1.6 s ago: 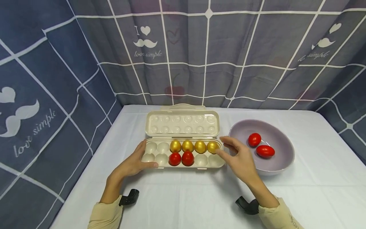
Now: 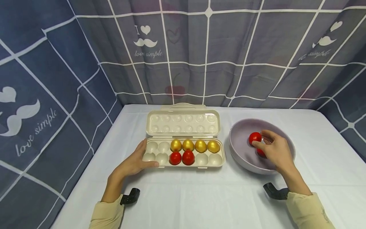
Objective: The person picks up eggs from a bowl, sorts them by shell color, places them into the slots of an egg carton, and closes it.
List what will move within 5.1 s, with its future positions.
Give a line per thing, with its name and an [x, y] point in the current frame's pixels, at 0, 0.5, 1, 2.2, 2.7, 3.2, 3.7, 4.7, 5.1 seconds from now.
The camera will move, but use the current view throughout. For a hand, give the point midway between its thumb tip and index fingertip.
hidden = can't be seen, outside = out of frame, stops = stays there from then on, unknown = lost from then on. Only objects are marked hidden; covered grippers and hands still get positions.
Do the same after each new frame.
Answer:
red egg: [255, 139] [254, 138] [250, 140] [249, 135] [250, 131] [237, 133] [224, 138] [205, 150] [202, 155]
right hand: [257, 137] [255, 136] [250, 143] [251, 137] [251, 132] [237, 134] [224, 138] [205, 152] [201, 158]

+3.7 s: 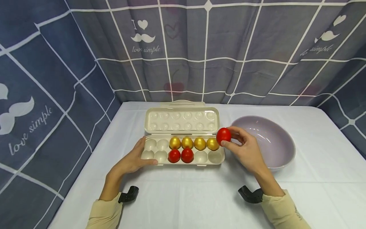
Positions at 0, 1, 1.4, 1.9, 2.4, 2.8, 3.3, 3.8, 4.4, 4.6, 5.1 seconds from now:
red egg: [224, 136] [205, 148] [202, 153] [202, 153] [202, 153] stops
right hand: [223, 136] [204, 150] [200, 156] [201, 157] [200, 156] [200, 157] [201, 156] [201, 156] [210, 146] [217, 144] [235, 143]

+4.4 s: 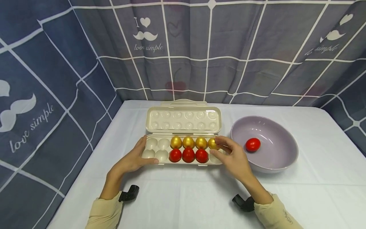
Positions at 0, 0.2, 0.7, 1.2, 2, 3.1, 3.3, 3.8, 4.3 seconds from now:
right hand: [212, 146] [218, 144] [237, 143] [254, 145] [264, 140] [251, 143] [250, 145] [247, 149] [248, 147]

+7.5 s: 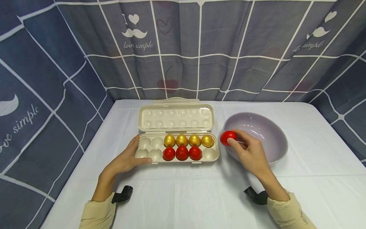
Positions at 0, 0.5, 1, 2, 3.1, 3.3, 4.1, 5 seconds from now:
red egg: [228, 138] [221, 141] [213, 148] [209, 152] stops
right hand: [228, 137] [221, 142] [211, 149] [208, 152] [207, 152] [208, 150] [209, 108] [212, 95]

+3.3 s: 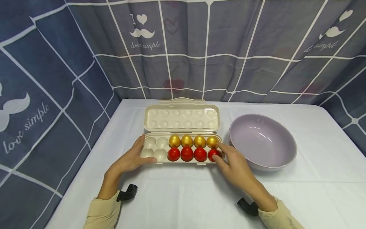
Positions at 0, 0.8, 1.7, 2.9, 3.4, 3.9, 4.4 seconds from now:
cream plastic egg carton with hinged lid: [182, 132] [182, 132] [182, 132] [179, 140] [177, 144] [178, 147] [180, 148]
left hand: [149, 146] [146, 145] [146, 142] [140, 123] [145, 137] [150, 151] [153, 154]
right hand: [214, 151] [215, 108] [219, 95] [206, 126] [199, 139] [196, 154] [197, 158]

